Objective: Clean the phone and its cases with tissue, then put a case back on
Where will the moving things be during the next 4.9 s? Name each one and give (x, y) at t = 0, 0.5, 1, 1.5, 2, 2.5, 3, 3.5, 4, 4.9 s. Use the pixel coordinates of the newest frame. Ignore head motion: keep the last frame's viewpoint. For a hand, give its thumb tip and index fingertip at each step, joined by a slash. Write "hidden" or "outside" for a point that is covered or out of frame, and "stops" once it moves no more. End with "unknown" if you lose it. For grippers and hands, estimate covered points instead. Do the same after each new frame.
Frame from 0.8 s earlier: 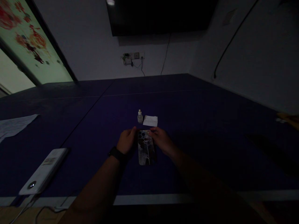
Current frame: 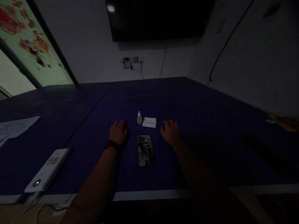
left hand: (127, 130)/(126, 123) (131, 129)/(127, 122) (132, 129)/(127, 121) (132, 129)/(128, 121) (128, 124)/(130, 122) (118, 116)/(122, 117) (126, 122)/(128, 124) (131, 125)/(132, 127) stops
right hand: (161, 128)/(162, 124) (162, 125)/(168, 119) (161, 125)/(167, 118) (161, 125)/(167, 118) (161, 121)/(166, 116) (161, 121)/(164, 116) (161, 121)/(163, 116) (158, 118)/(161, 118) (135, 145)/(143, 138) (134, 152)/(144, 139)

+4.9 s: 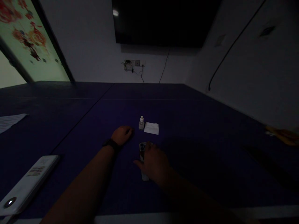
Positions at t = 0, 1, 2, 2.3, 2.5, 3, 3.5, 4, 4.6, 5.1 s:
smartphone in patterned case: (148, 161) (152, 133) (148, 133) (145, 131) (144, 131) (145, 132) (145, 132) (145, 132) (151, 136) (149, 146)
left hand: (133, 130)/(134, 133) (142, 129)/(148, 126) (142, 130)/(144, 126) (140, 128)/(142, 125) (140, 128)/(142, 125) (140, 129)/(143, 125) (140, 128)/(143, 125) (141, 129)/(143, 125) (145, 134)/(146, 130) (146, 142)/(146, 143)
right hand: (134, 161)/(146, 146) (156, 124)/(147, 127) (152, 126)/(146, 128) (158, 126)/(155, 126) (156, 127)/(154, 127) (155, 128)/(151, 128) (154, 129)/(152, 131) (156, 125)/(153, 126) (157, 127)/(152, 126) (151, 142)/(147, 141)

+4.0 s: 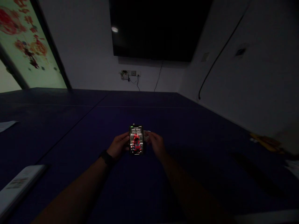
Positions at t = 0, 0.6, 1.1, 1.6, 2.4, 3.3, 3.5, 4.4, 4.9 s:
smartphone in patterned case: (136, 140) (140, 144) (137, 153) (137, 156) (138, 153) (131, 162) (131, 163) (131, 159) (136, 158)
left hand: (132, 137)/(135, 133) (135, 142)/(137, 138) (135, 149)/(135, 151) (136, 151)/(133, 155) (138, 149)/(135, 155) (129, 159)/(126, 166) (128, 158)/(125, 167) (130, 147)/(129, 155) (136, 147)/(135, 154)
right hand: (147, 133)/(145, 134) (148, 135)/(143, 134) (140, 149)/(137, 149) (139, 151)/(137, 154) (143, 150)/(139, 153) (136, 157)/(136, 163) (134, 156)/(134, 162) (132, 158)/(132, 148) (129, 158)/(134, 150)

